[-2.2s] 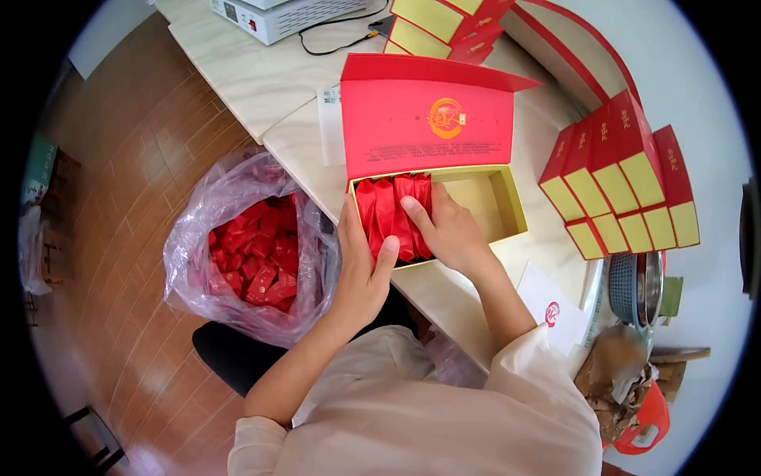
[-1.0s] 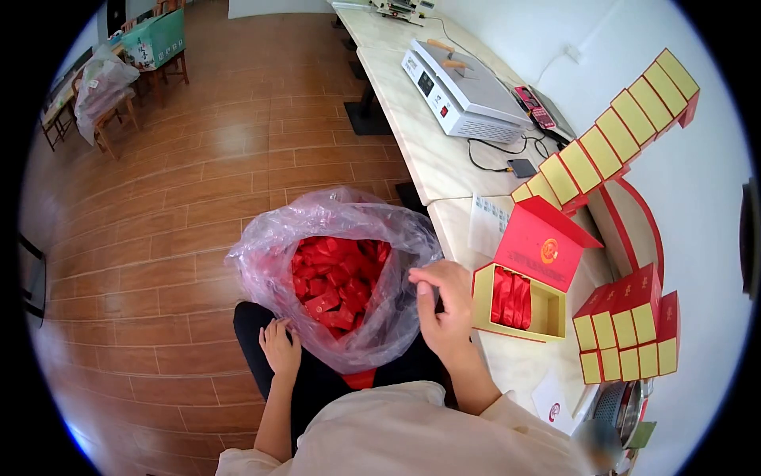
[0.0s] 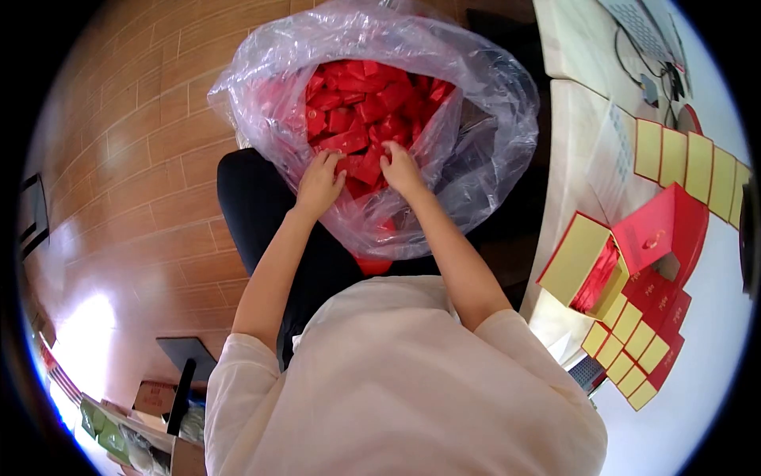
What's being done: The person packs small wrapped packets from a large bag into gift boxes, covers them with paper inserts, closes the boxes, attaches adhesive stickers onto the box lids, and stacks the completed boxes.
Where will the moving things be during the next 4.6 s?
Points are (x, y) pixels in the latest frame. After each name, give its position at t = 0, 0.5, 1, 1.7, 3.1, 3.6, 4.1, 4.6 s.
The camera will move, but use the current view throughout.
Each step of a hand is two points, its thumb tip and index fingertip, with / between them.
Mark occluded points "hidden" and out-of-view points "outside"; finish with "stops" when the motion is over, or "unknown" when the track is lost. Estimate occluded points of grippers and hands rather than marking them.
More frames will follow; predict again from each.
bunch of red wrapped packets: hidden hidden hidden hidden (357, 190) (337, 180) (340, 174) (323, 172)
left hand: (341, 171)/(340, 155) (343, 147)/(341, 138) (280, 130)/(232, 128) (276, 129)/(234, 125) (331, 198)/(320, 165) (333, 185)/(324, 164) (338, 176)/(312, 153) (324, 156)/(304, 160)
right hand: (381, 157)/(385, 143) (362, 99)/(372, 54) (264, 93)/(269, 74) (333, 181)/(317, 160) (352, 190)/(349, 175) (341, 149)/(336, 145) (345, 146)/(345, 145) (339, 152)/(334, 128)

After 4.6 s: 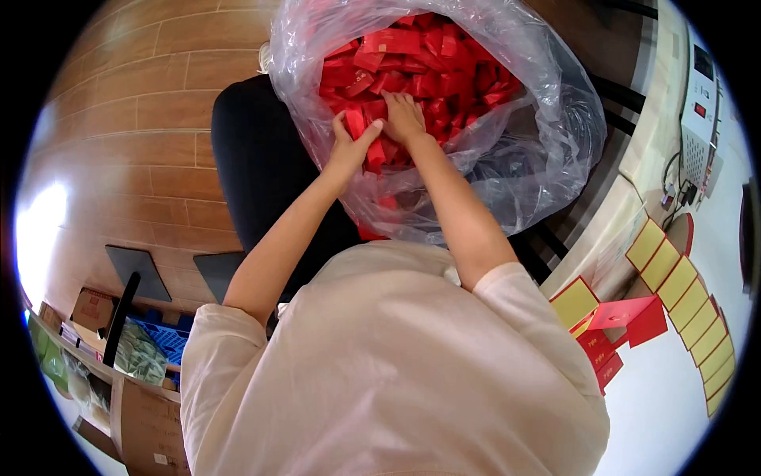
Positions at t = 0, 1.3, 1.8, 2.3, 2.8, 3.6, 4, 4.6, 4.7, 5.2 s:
bunch of red wrapped packets: (366, 137) (355, 122) (355, 119) (356, 116) (470, 246) (580, 395) (570, 362) stops
left hand: (379, 124)/(346, 114) (362, 108)/(339, 102) (365, 106)/(342, 101) (378, 110)/(355, 100) (489, 236)/(484, 178) (588, 393)/(609, 360) (587, 355)/(598, 334) (586, 350)/(592, 335) (584, 345)/(592, 334) (591, 354)/(604, 340)
right hand: (381, 116)/(386, 90) (391, 127)/(411, 109) (378, 126)/(387, 120) (448, 138)/(446, 124) (508, 221)/(524, 214) (595, 397)/(604, 376) (592, 353)/(592, 332) (588, 345)/(581, 333) (587, 347)/(584, 336) (585, 341)/(578, 338)

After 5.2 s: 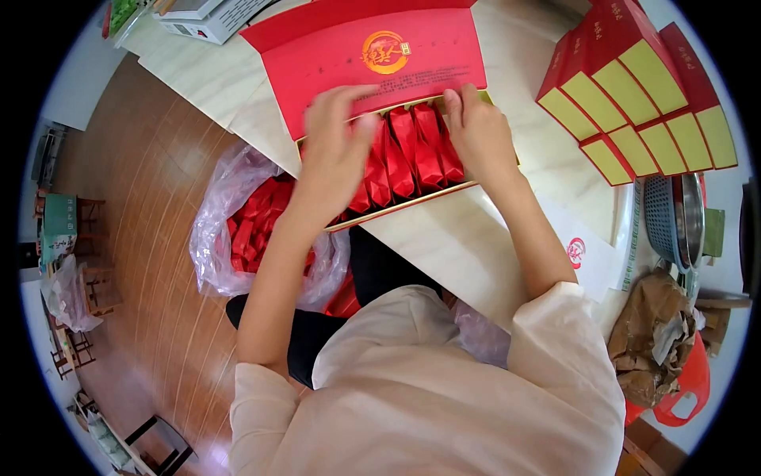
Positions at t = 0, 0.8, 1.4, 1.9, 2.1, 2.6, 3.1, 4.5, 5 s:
bunch of red wrapped packets: hidden hidden hidden (273, 273) (262, 285) (264, 295) (268, 294) (248, 281) (251, 279)
left hand: (368, 119)/(361, 91) (338, 209)/(304, 174) (253, 267)/(257, 257) (258, 273)/(271, 274) (255, 275)/(267, 284) (254, 285)/(270, 298) (256, 286)/(270, 298) (234, 286)/(245, 269) (237, 282)/(249, 269)
right hand: (444, 96)/(459, 105) (396, 120)/(425, 102) (257, 250)/(251, 239) (283, 262)/(283, 255) (256, 282)/(264, 281) (256, 277)/(250, 270) (264, 288)/(269, 282) (259, 244)/(243, 229) (249, 242)/(242, 235)

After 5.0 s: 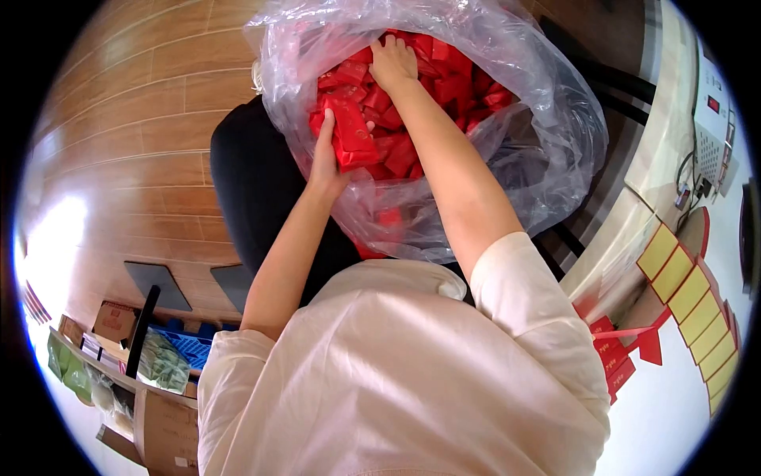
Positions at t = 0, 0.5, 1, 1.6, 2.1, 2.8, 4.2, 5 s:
bunch of red wrapped packets: (347, 132) (356, 131) (417, 200) (478, 304) (475, 350) (463, 364) (573, 359) (564, 353)
left hand: (326, 110)/(355, 111) (348, 108)/(361, 109) (436, 196)/(428, 164) (492, 310)/(504, 271) (497, 376)/(509, 337) (485, 380)/(493, 353) (591, 367)/(600, 346) (590, 352)/(598, 344)
right hand: (373, 61)/(377, 40) (432, 111)/(422, 104) (451, 202)/(450, 192) (467, 357)/(499, 355) (469, 376)/(486, 389) (478, 383)/(488, 394) (598, 366)/(595, 355) (592, 364)/(587, 346)

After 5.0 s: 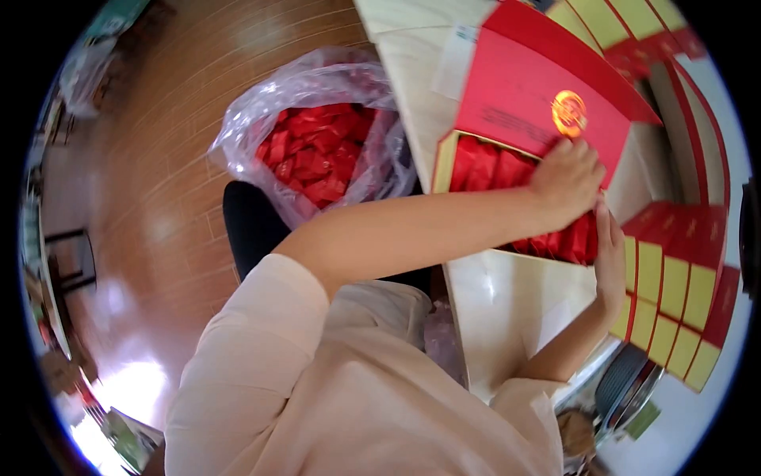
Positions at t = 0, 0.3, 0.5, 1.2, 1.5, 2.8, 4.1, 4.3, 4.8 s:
bunch of red wrapped packets: (571, 238) (562, 236) (554, 235) (561, 216) stops
pair of red wrapped packets: hidden hidden hidden hidden hidden (343, 172) (307, 228) (310, 247) (318, 262)
left hand: (595, 198)/(590, 177) (595, 193)/(590, 173) (589, 192)/(592, 172) (244, 204)/(244, 195) (222, 240)/(214, 231) (232, 204)/(233, 200) (311, 222)/(289, 184) (323, 267)/(303, 204) (321, 292)/(321, 217)
right hand: (608, 204)/(596, 203) (591, 200)/(587, 192) (585, 200)/(584, 193) (397, 232)/(392, 210) (306, 189)/(306, 171) (335, 169)/(346, 158) (323, 237)/(334, 200) (317, 224)/(325, 200) (317, 264)/(315, 236)

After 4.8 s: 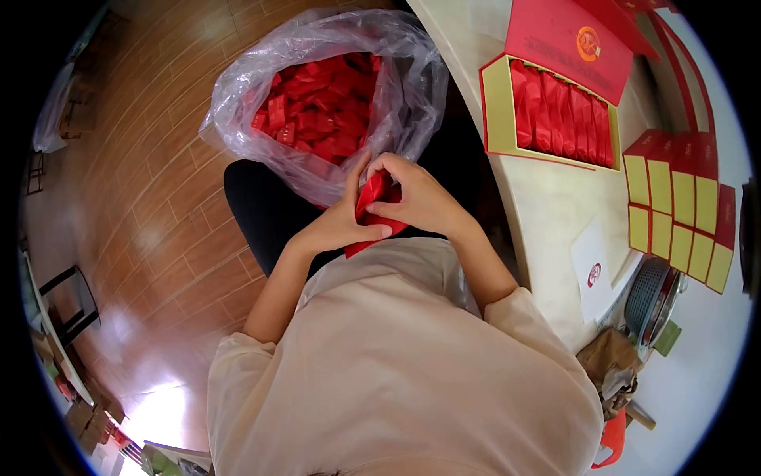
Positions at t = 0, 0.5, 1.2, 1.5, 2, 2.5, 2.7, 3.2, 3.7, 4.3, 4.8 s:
bunch of red wrapped packets: (599, 131) (599, 131) (599, 131) (599, 131) (599, 131) (600, 152) (598, 152) (597, 154) (600, 153) (600, 155) (591, 147)
pair of red wrapped packets: (378, 200) (362, 162) (337, 175) (351, 171) (652, 175) (644, 112) (630, 122) (625, 145) (623, 145) (619, 148) (600, 147)
left hand: (386, 233)/(369, 154) (333, 181)/(330, 130) (332, 140)/(319, 132) (352, 141)/(354, 142) (639, 198)/(643, 116) (607, 141)/(614, 130) (608, 141)/(613, 125) (607, 137)/(610, 119) (608, 136)/(611, 117) (607, 136)/(609, 117) (613, 108)/(616, 102)
right hand: (378, 202)/(373, 170) (423, 142)/(423, 132) (365, 207)/(362, 173) (368, 220)/(369, 206) (641, 166)/(678, 161) (637, 116)/(661, 102) (626, 125)/(641, 107) (625, 127)/(625, 111) (623, 127)/(619, 112) (615, 122)/(615, 106) (598, 100)/(625, 92)

